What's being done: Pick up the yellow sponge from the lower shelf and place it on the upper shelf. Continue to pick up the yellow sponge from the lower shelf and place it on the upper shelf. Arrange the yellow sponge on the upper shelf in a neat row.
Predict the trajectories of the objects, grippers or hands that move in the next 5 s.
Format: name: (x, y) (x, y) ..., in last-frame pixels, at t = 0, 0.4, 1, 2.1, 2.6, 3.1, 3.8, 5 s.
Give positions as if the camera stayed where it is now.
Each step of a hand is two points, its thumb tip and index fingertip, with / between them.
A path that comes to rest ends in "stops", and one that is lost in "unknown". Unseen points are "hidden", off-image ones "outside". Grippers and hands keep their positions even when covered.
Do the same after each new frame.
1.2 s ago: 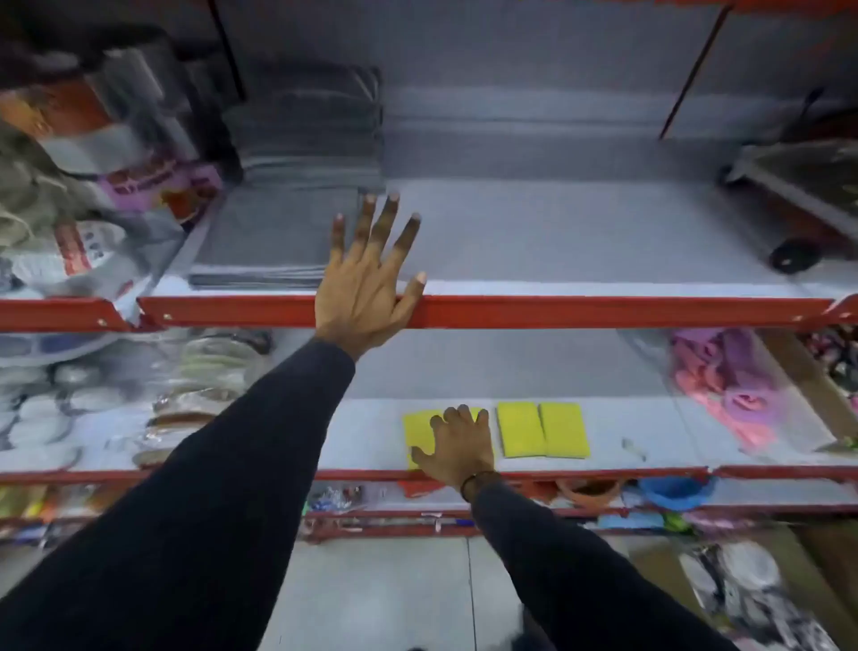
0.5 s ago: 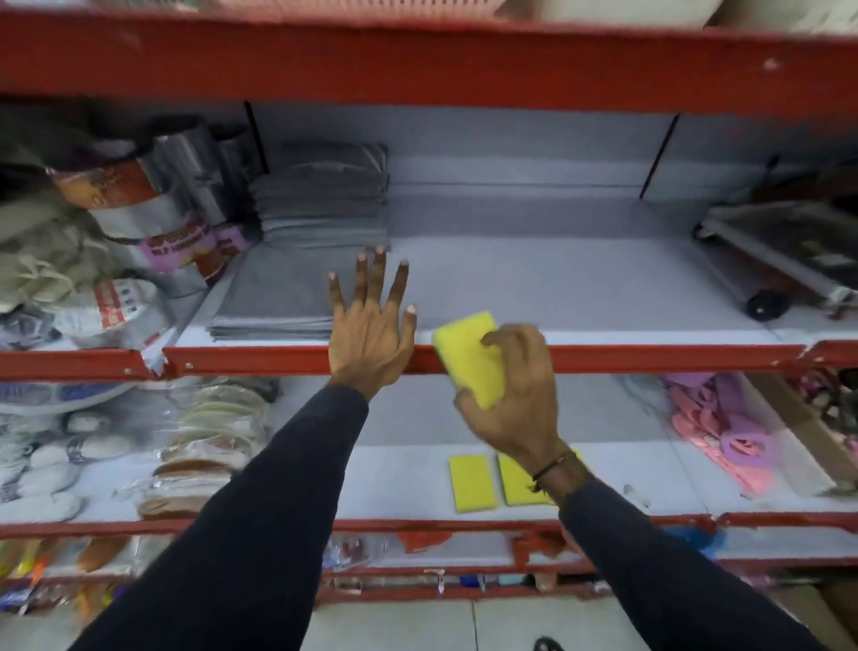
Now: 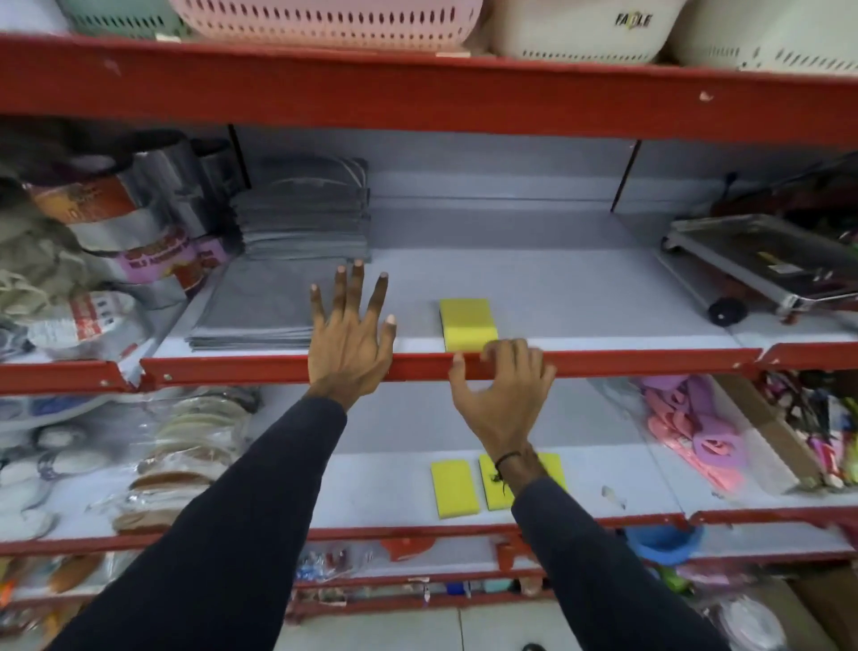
yellow sponge: (454, 487) (438, 479) (515, 321) (514, 330) stops
yellow sponge: (497, 485) (497, 485) (497, 485) (434, 475) (569, 318) (572, 325) stops
yellow sponge: (548, 474) (548, 474) (548, 474) (548, 474) (548, 474) (539, 476) (634, 327) (636, 332)
left hand: (388, 314)/(376, 270) (389, 314)/(377, 268) (388, 317)/(378, 271) (389, 318)/(379, 272) (389, 318)/(377, 270) (389, 318)/(380, 272) (393, 322)/(383, 278) (477, 396)/(465, 326)
right hand: (464, 356)/(486, 360) (426, 510)/(434, 475) (513, 346)/(518, 309) (436, 500)/(438, 482) (561, 324)/(572, 319) (522, 501)/(540, 469) (618, 339)/(636, 324) (501, 371)/(501, 323)

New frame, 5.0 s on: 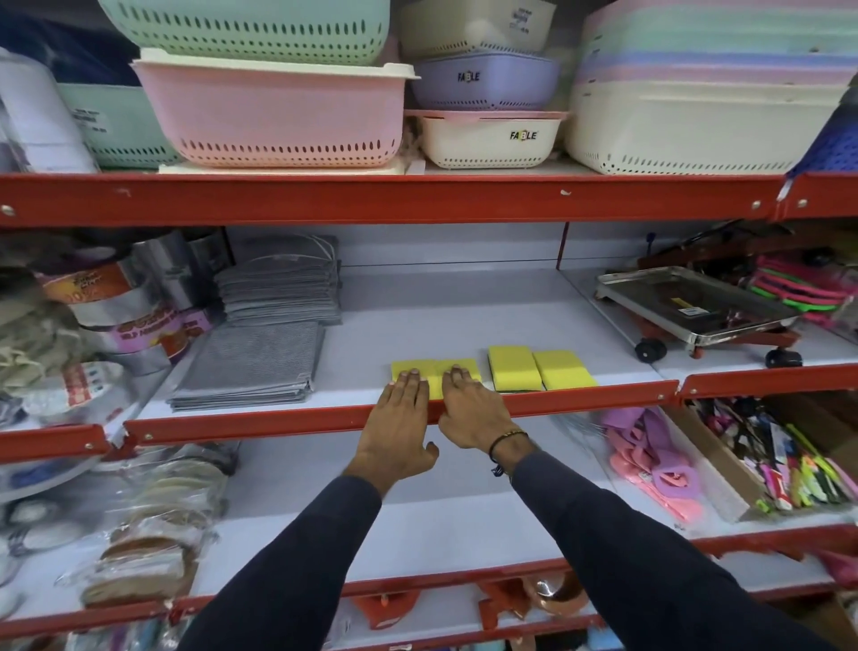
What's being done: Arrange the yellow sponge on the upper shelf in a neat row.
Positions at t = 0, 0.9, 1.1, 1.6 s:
right hand: (451, 412)/(452, 370) (481, 411)/(496, 379) (498, 395)/(517, 352) (502, 389)/(537, 361)

